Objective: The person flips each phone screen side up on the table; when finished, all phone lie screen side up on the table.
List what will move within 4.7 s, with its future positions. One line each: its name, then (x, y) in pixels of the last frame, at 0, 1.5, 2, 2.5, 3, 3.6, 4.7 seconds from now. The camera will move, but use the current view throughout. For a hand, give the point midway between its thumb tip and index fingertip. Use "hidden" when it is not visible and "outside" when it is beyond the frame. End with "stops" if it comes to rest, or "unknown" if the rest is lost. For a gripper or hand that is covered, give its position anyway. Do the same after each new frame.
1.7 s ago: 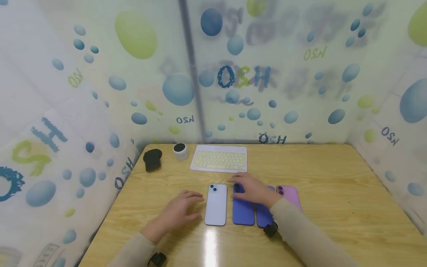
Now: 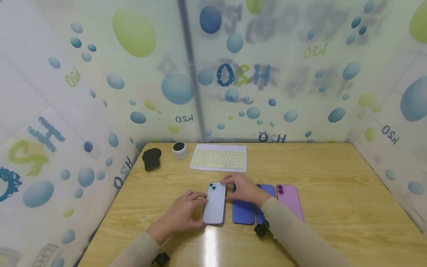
pale blue phone: (215, 203) (208, 202) (206, 200) (204, 200) (205, 200) (204, 202) (205, 195)
left hand: (204, 213) (203, 209) (199, 209) (195, 209) (192, 209) (190, 210) (215, 205)
right hand: (219, 191) (207, 185) (204, 185) (206, 186) (206, 191) (206, 191) (243, 191)

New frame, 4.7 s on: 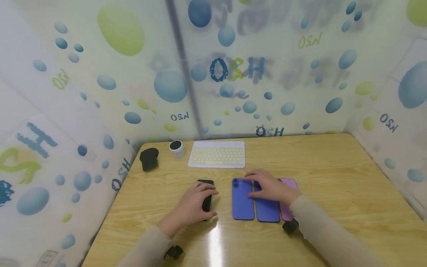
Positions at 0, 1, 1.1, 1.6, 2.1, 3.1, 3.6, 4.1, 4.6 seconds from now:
dark blue phone: (243, 199) (241, 199) (241, 199) (240, 199) (239, 198) (237, 197) (234, 197) (230, 196) (228, 197)
left hand: (214, 203) (230, 208) (229, 207) (229, 207) (230, 208) (232, 207) (230, 206) (225, 206) (221, 206)
right hand: (241, 188) (244, 189) (244, 189) (244, 188) (243, 186) (237, 183) (233, 182) (228, 181) (228, 181)

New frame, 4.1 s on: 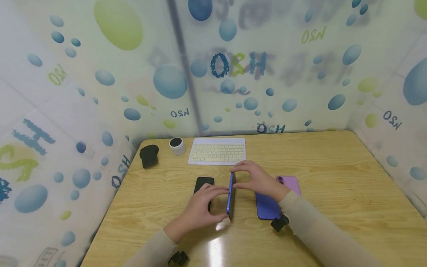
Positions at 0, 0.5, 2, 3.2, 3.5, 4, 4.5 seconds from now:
left hand: (225, 204) (222, 204) (218, 206) (242, 204) (250, 204) (256, 207) (255, 205)
right hand: (229, 179) (229, 179) (230, 187) (265, 188) (268, 188) stops

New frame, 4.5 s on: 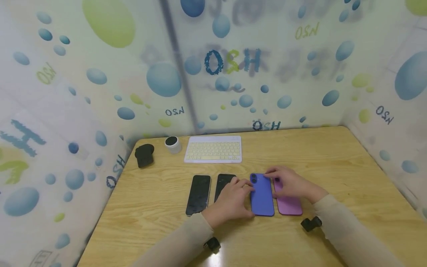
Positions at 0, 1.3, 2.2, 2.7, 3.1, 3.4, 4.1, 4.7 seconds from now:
dark blue phone: (262, 194) (258, 191) (254, 190) (250, 191) (248, 191) (247, 191) (248, 192) (253, 195)
left hand: (251, 203) (254, 199) (251, 196) (247, 195) (245, 195) (242, 195) stops
right hand: (264, 186) (258, 179) (251, 178) (246, 179) (247, 179) (249, 182) (251, 184) (255, 184)

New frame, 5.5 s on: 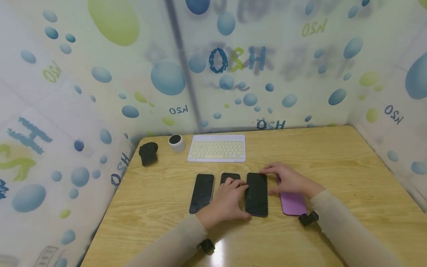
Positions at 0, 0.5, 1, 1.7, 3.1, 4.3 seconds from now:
pink phone: (292, 199) (292, 199) (292, 199) (292, 199) (290, 194) (288, 190)
left hand: (246, 200) (252, 199) (265, 202) (278, 201) (280, 203) (282, 198)
right hand: (260, 182) (276, 182) (289, 181) (293, 184) (293, 185) (290, 176)

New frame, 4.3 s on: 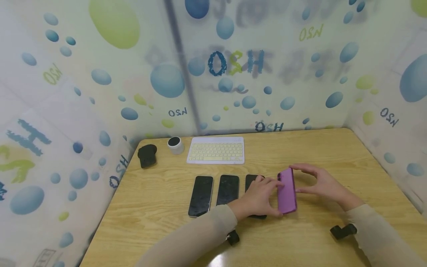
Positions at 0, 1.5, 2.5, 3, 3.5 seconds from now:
pink phone: (287, 191) (281, 187) (276, 189) (282, 193) (285, 196)
left hand: (280, 200) (278, 193) (271, 192) (270, 197) (274, 201)
right hand: (289, 178) (278, 176) (277, 182) (283, 185) (287, 186)

